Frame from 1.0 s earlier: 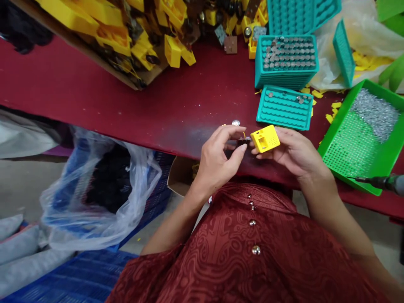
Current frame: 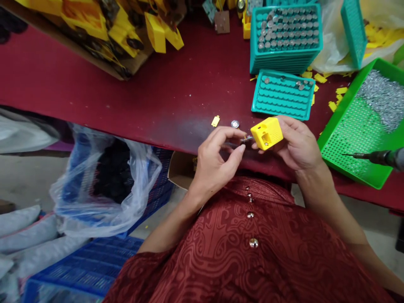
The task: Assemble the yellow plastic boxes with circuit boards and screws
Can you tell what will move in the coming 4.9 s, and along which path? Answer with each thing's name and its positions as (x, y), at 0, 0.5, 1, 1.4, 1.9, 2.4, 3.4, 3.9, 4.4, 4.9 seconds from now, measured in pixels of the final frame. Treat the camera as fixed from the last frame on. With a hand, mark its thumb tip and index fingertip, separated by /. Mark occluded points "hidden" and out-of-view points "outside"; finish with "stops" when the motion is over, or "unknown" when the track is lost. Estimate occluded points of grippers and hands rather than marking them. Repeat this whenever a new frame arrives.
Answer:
yellow plastic box: (267, 133) (254, 132) (241, 135) (246, 143) (244, 144) (217, 146) (227, 147) (240, 147) (249, 145) (252, 148)
circuit board with wired speaker: (246, 140) hidden hidden hidden hidden (239, 136) (240, 131) (241, 131) (251, 129) (251, 129)
left hand: (244, 146)/(246, 138) (247, 137)/(249, 143) (232, 127)/(235, 133) (238, 133)/(247, 137) (238, 131)/(244, 137) (207, 140)/(213, 137) (219, 140)/(227, 136) (245, 140)/(247, 144) (247, 143)/(250, 135) (256, 148)/(255, 135)
right hand: (272, 115)/(264, 126) (264, 128)/(256, 139) (249, 146)/(250, 132) (240, 155)/(245, 135) (237, 156)/(243, 135) (238, 123)/(230, 122) (257, 132)/(251, 127) (265, 136)/(261, 135) (259, 148)/(255, 146) (260, 151)/(253, 152)

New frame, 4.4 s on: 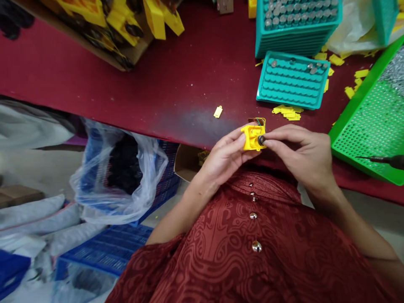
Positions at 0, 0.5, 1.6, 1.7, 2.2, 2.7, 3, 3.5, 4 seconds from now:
yellow plastic box: (253, 137) (257, 140) (263, 150) (264, 152) (245, 144) (228, 142) (236, 142) (241, 141) (245, 142)
circuit board with wired speaker: (256, 121) (259, 120) (278, 127) (281, 131) (252, 124) (228, 160) (234, 159) (239, 157) (247, 142)
left hand: (252, 134)/(255, 126) (261, 139)/(260, 125) (283, 158)/(270, 137) (283, 162)/(270, 140) (268, 137)/(252, 134) (234, 137)/(238, 128) (241, 144)/(242, 126) (245, 139)/(246, 125) (249, 151)/(248, 126)
right hand: (265, 139)/(260, 138) (265, 143)/(258, 144) (293, 124)/(277, 144) (296, 121)/(281, 144) (262, 129)/(261, 134) (236, 160)/(232, 163) (246, 159)/(236, 161) (249, 158)/(243, 162) (252, 138)/(246, 137)

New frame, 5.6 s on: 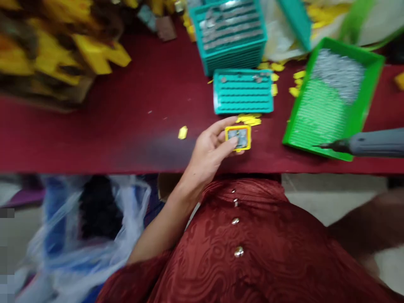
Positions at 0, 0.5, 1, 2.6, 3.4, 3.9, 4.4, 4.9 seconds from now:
yellow plastic box: (238, 138) (259, 141) (259, 139) (265, 155) (276, 153) (261, 145) (216, 137) (208, 133)
circuit board with wired speaker: (238, 138) (259, 140) (259, 138) (265, 155) (277, 154) (261, 145) hidden hidden
gray electric screwdriver: (374, 144) outside outside hidden hidden (356, 150) stops
left hand: (246, 139)/(239, 122) (271, 138)/(257, 126) (270, 137)/(258, 126) (271, 154)/(272, 143) (278, 152)/(283, 149) (259, 143)/(259, 129) (218, 130)/(223, 128) (211, 127)/(217, 126)

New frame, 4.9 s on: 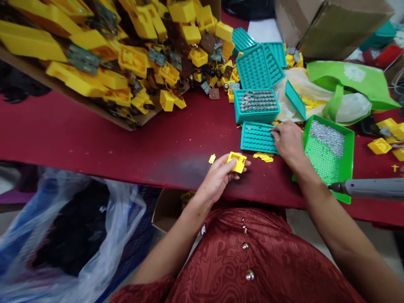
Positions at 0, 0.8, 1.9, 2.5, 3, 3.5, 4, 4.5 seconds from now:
yellow plastic box: (237, 162) (232, 160) (237, 159) (239, 158) (232, 157) (234, 157) (240, 159) (247, 163)
left hand: (242, 159)/(243, 159) (234, 162)/(232, 151) (240, 164)/(237, 151) (244, 163)/(241, 150) (236, 155)/(232, 149) (232, 157)/(232, 149) (243, 161)/(240, 151) (250, 168)/(246, 155)
right hand: (273, 133)/(270, 133) (252, 132)/(249, 133) (245, 157)/(248, 154) (241, 157)/(245, 159) (270, 123)/(267, 124) (258, 129)/(257, 131) (240, 157)/(241, 158) (245, 164)/(256, 156)

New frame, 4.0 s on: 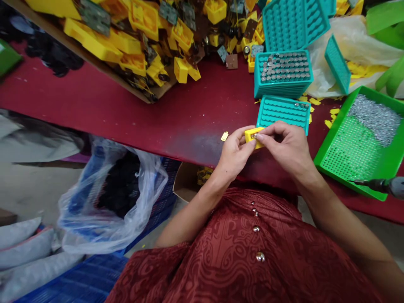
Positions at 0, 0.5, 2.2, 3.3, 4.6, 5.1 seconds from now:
yellow plastic box: (254, 137) (262, 142) (320, 173) (305, 157) (292, 171) (279, 161)
gray electric screwdriver: (390, 186) (390, 186) outside outside hidden outside
left hand: (258, 140)/(256, 129) (265, 148)/(262, 133) (332, 182)/(326, 168) (320, 164)/(305, 151) (305, 175)/(295, 163) (286, 161)/(282, 153)
right hand: (255, 135)/(256, 137) (259, 143)/(274, 135) outside outside unknown

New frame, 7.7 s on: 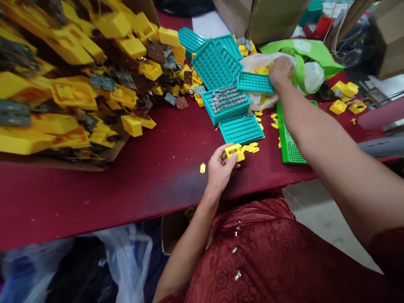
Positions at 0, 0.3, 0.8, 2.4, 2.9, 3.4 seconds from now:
empty teal battery tray: (256, 85) (253, 86) (257, 118) hidden hidden hidden
handful of small yellow covers: hidden (283, 66) (263, 152) (267, 148) stops
left hand: (239, 153)/(232, 144) (238, 152)/(232, 144) (237, 149)/(230, 142) (245, 150)/(235, 144) (240, 155)/(235, 149) (243, 159)/(235, 152)

